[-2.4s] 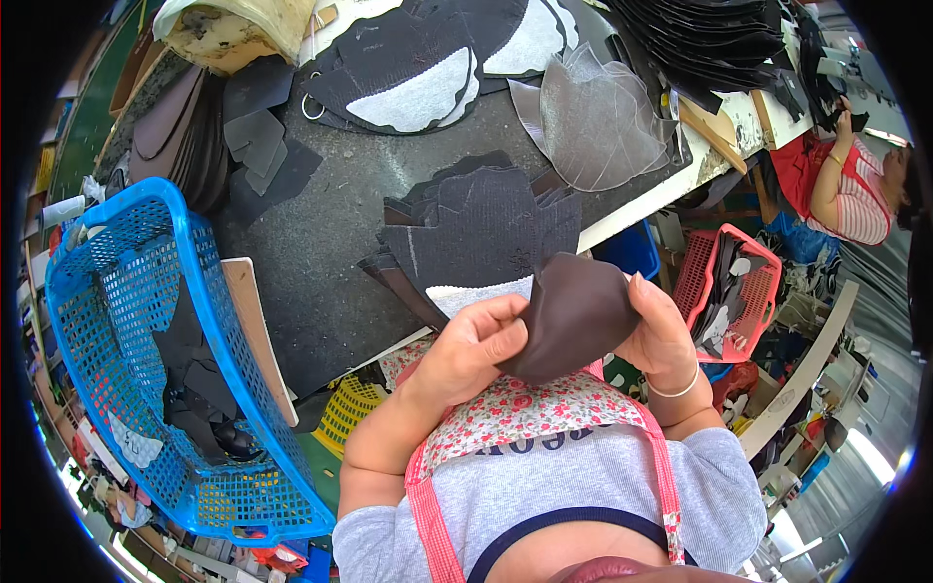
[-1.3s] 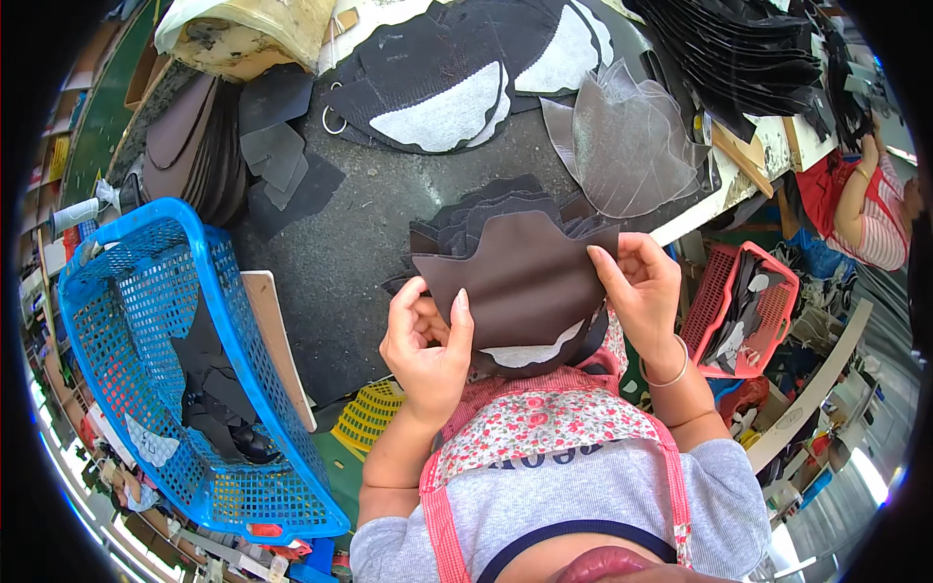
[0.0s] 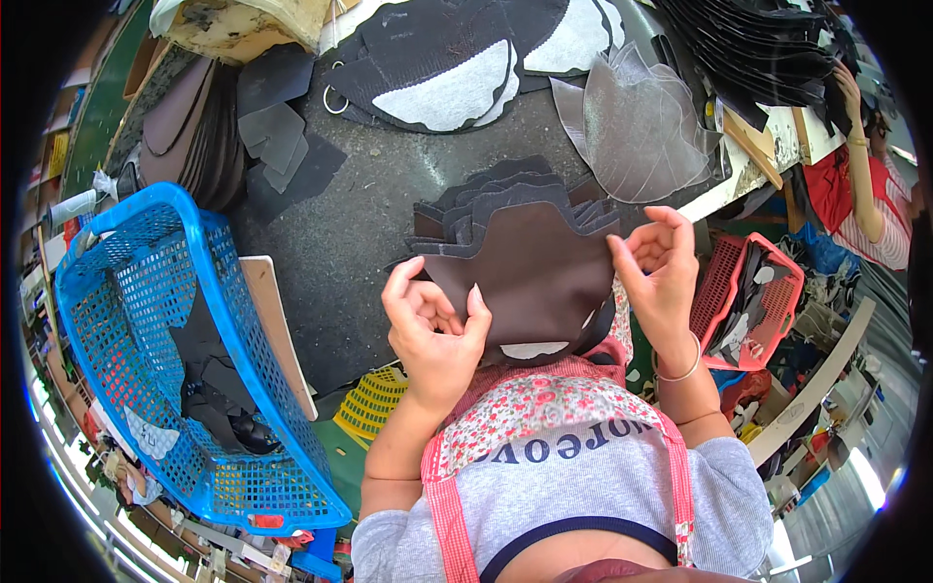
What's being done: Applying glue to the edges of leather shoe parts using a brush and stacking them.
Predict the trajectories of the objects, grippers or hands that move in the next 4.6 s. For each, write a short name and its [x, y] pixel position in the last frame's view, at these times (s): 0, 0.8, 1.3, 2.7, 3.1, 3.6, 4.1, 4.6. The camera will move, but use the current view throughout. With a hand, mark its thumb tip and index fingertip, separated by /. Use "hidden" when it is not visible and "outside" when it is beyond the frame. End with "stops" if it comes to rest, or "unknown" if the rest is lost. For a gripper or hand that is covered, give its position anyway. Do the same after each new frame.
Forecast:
brown leather shoe piece: [531, 274] [525, 263] [527, 281] [501, 301] [563, 280] [610, 331] [610, 331] hidden
left hand: [476, 292]/[421, 254] [500, 326]/[513, 305] [504, 355]/[515, 351] [500, 297]/[489, 290] [454, 295]/[452, 286] [546, 43]/[541, 3] [427, 54]/[424, 14] [447, 74]/[425, 15]
right hand: [614, 242]/[643, 212] [587, 319]/[568, 285] [592, 325]/[584, 318] [563, 346]/[541, 304] [537, 327]/[535, 293] [540, 150]/[576, 101] [536, 117]/[570, 76] [551, 92]/[568, 71]

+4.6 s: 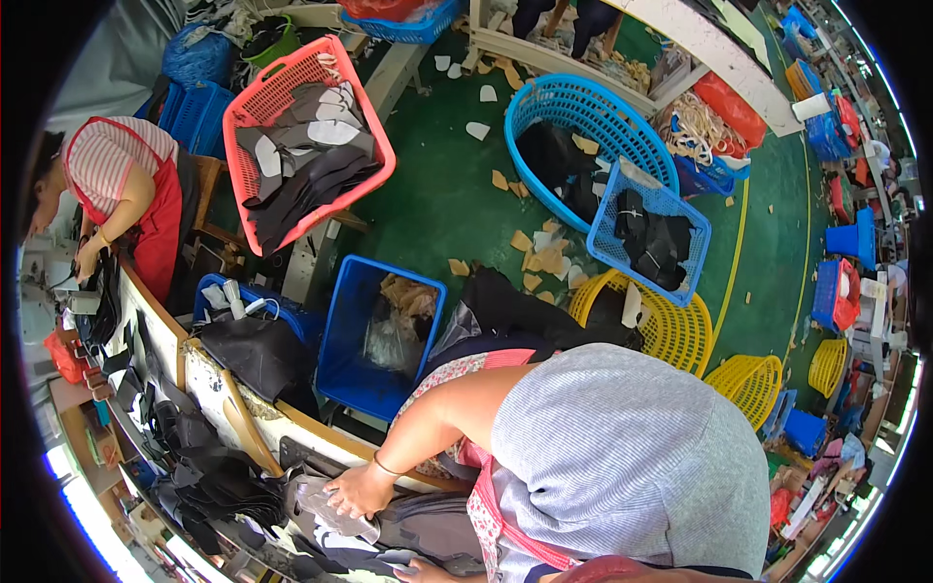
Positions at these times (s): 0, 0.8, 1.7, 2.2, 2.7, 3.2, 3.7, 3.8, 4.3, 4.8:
brown leather shoe piece: [324, 503] [337, 514] [351, 503] [406, 535] [416, 538] [413, 530] [387, 518] [404, 521] [427, 518] [422, 546]
left hand: [408, 546]/[394, 565] [460, 498]/[436, 529] [471, 496]/[451, 518] [453, 517]/[430, 531] [459, 528]/[446, 533] [442, 517]/[436, 520] [430, 523]/[417, 519] [436, 520]/[431, 516] [428, 552]/[435, 542] [450, 528]/[433, 535]
right hand: [372, 519]/[355, 514] [374, 512]/[370, 504] [356, 469]/[346, 486] [434, 527]/[431, 520] [447, 533]/[443, 533] [445, 524]/[428, 514] [425, 519]/[422, 515] [439, 525]/[433, 520] [349, 421]/[358, 414] [398, 533]/[402, 528]

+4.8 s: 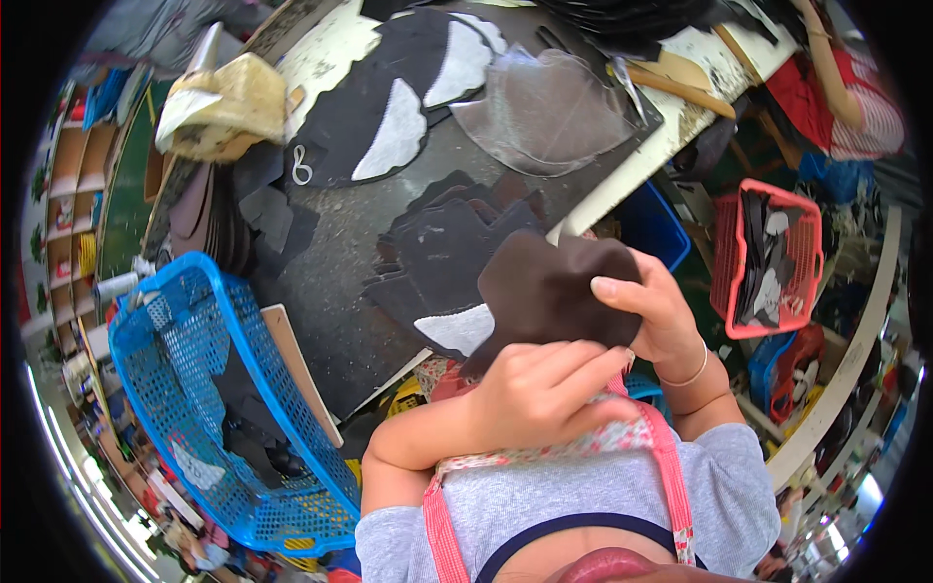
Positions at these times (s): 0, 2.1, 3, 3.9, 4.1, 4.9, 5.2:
brown leather shoe piece: [554, 291] [481, 289] [486, 289] [488, 293] [488, 293] hidden hidden
black lining piece with white patch: [364, 128] [364, 128] [364, 128] [346, 105] [440, 219] [446, 262] [446, 262]
brown leather shoe piece: hidden [554, 108] [554, 108] [552, 109] [568, 102] [552, 201] [538, 212]
left hand: [628, 399]/[615, 361] [448, 348]/[424, 312] [487, 374]/[478, 355] [337, 155]/[327, 120] [441, 297]/[443, 254] [558, 302]/[559, 257] [533, 291]/[540, 254]
right hand: [605, 279]/[571, 256] [572, 238]/[578, 221] [551, 336]/[550, 331] [554, 157]/[558, 156] [586, 143]/[587, 140] [561, 259]/[568, 270] [555, 280]/[548, 269]

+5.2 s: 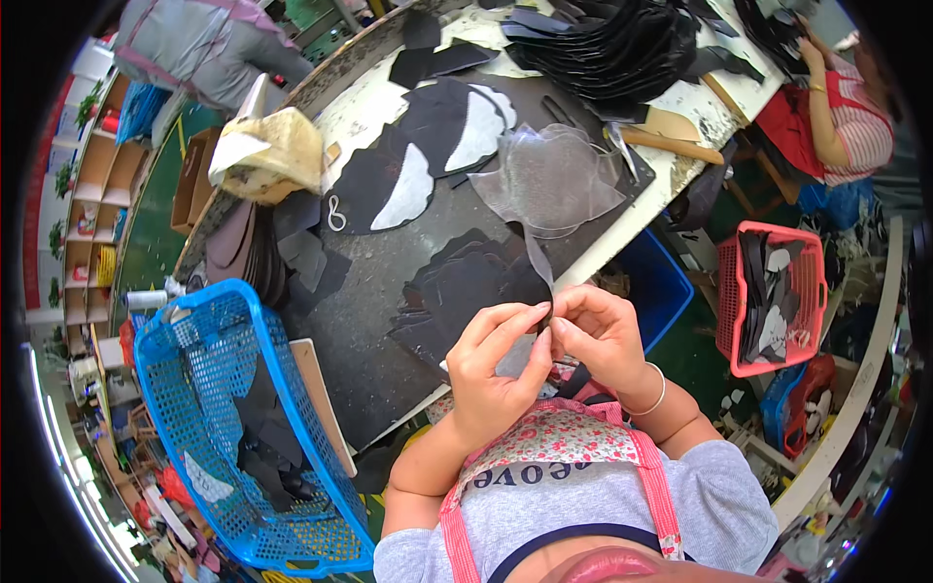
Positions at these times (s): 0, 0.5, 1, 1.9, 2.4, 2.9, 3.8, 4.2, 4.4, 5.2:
brown leather shoe piece: [536, 270] [531, 276] [532, 213] [532, 324] [599, 322] [535, 352] [498, 335] [496, 343] [497, 341] [494, 316]
left hand: [534, 337]/[539, 305] [556, 311]/[549, 305] [566, 268]/[548, 241] [534, 279]/[536, 288] [625, 358]/[624, 339] [488, 373]/[503, 351] [450, 356]/[428, 339] [452, 359]/[427, 341] [454, 358]/[426, 339] [438, 370]/[417, 357]
right hand: [552, 327]/[546, 318] [576, 287]/[579, 290] [573, 225]/[608, 231] [594, 369]/[606, 379] [652, 322]/[619, 325] [585, 293]/[541, 290] unknown

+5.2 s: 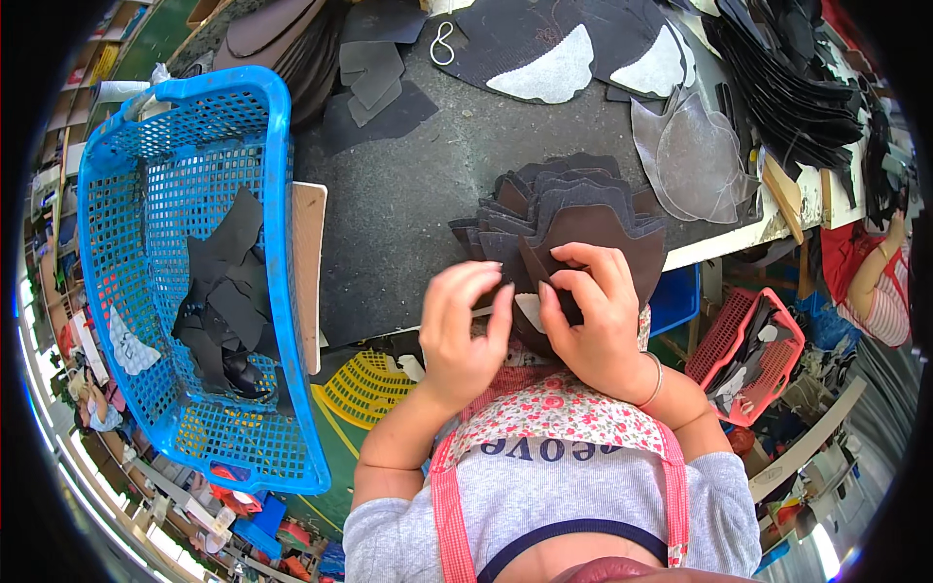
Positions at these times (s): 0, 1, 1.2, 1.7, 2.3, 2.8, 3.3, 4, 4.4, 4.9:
brown leather shoe piece: [590, 255] [574, 268] [572, 267] [571, 266] [567, 274] hidden hidden hidden hidden hidden
black lining piece with white patch: [522, 47] [522, 47] [522, 47] [522, 47] [524, 38] [598, 238] [557, 246] stops
white rubber band: [442, 44] [442, 44] [442, 44] [442, 44] [442, 44] [500, 167] [511, 224] [511, 224] [511, 224] [504, 215]
brown leather shoe piece: [697, 160] [697, 160] [697, 160] [697, 160] [702, 155] [712, 173] [675, 256] [659, 278] [671, 250] [605, 281]
left hand: [505, 289]/[498, 266] [546, 349]/[565, 307] [546, 348]/[562, 315] [563, 358]/[569, 314] [557, 108]/[557, 65] [581, 303]/[609, 280] [648, 339]/[671, 295] [646, 299]/[649, 292] [652, 294]/[655, 285] [504, 239]/[486, 232]
right hand: [547, 293]/[559, 280] [636, 313]/[642, 290] [627, 334]/[629, 305] [621, 341]/[623, 325] [668, 201]/[670, 184] [704, 217]/[709, 217] [661, 300]/[662, 308] [661, 328]/[665, 325] [675, 288]/[684, 301] [589, 293]/[605, 301]

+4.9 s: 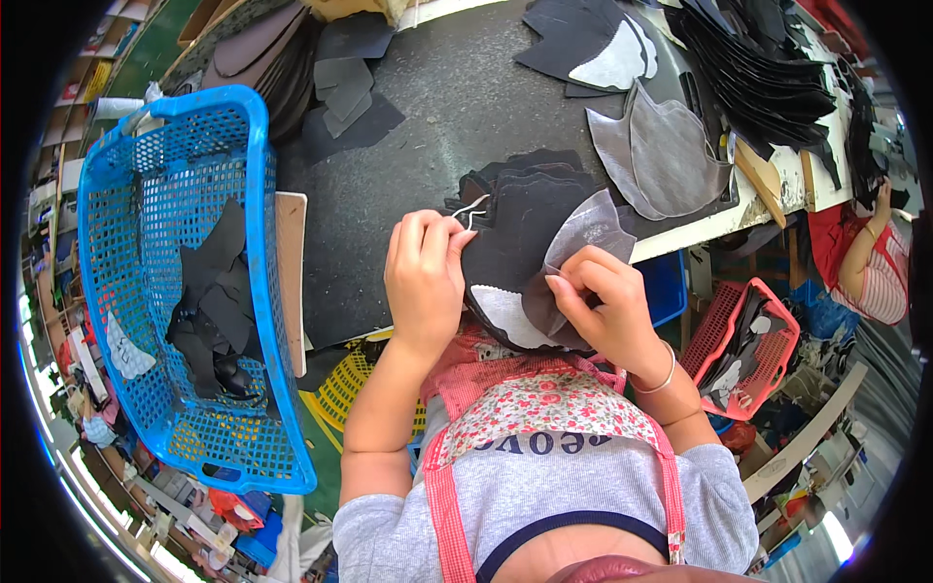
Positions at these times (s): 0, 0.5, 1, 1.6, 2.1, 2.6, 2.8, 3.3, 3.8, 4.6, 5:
white rubber band: [469, 211] [345, 201] stops
brown leather shoe piece: [571, 270] [567, 268] [578, 267] [621, 245] [602, 233] [615, 308] [562, 277] [540, 269] [539, 278] [536, 271] [556, 275]
clear backing film: hidden hidden hidden [630, 306] [650, 304] hidden hidden hidden hidden hidden hidden
shiny film-backed leather piece: hidden hidden hidden [657, 168] [511, 103] [511, 103] [511, 103] [511, 103] [511, 103] [511, 103] [523, 66]
left hand: [472, 235]/[454, 229] [437, 249]/[419, 248] [508, 282]/[485, 243] [620, 228]/[611, 237] [614, 235]/[606, 241] [566, 344]/[572, 337] [507, 288]/[513, 259] [484, 276]/[459, 251] [487, 284]/[459, 257] [532, 379]/[550, 304] [540, 350]/[537, 277]
right hand: [556, 282]/[573, 289] [552, 275]/[571, 287] [561, 275]/[578, 287] [647, 306]/[645, 311] [665, 299]/[662, 296] [666, 294]/[644, 259] [637, 269]/[614, 258] [606, 255]/[618, 271] [601, 263]/[618, 279] [576, 333]/[584, 290] [480, 141]/[462, 121]

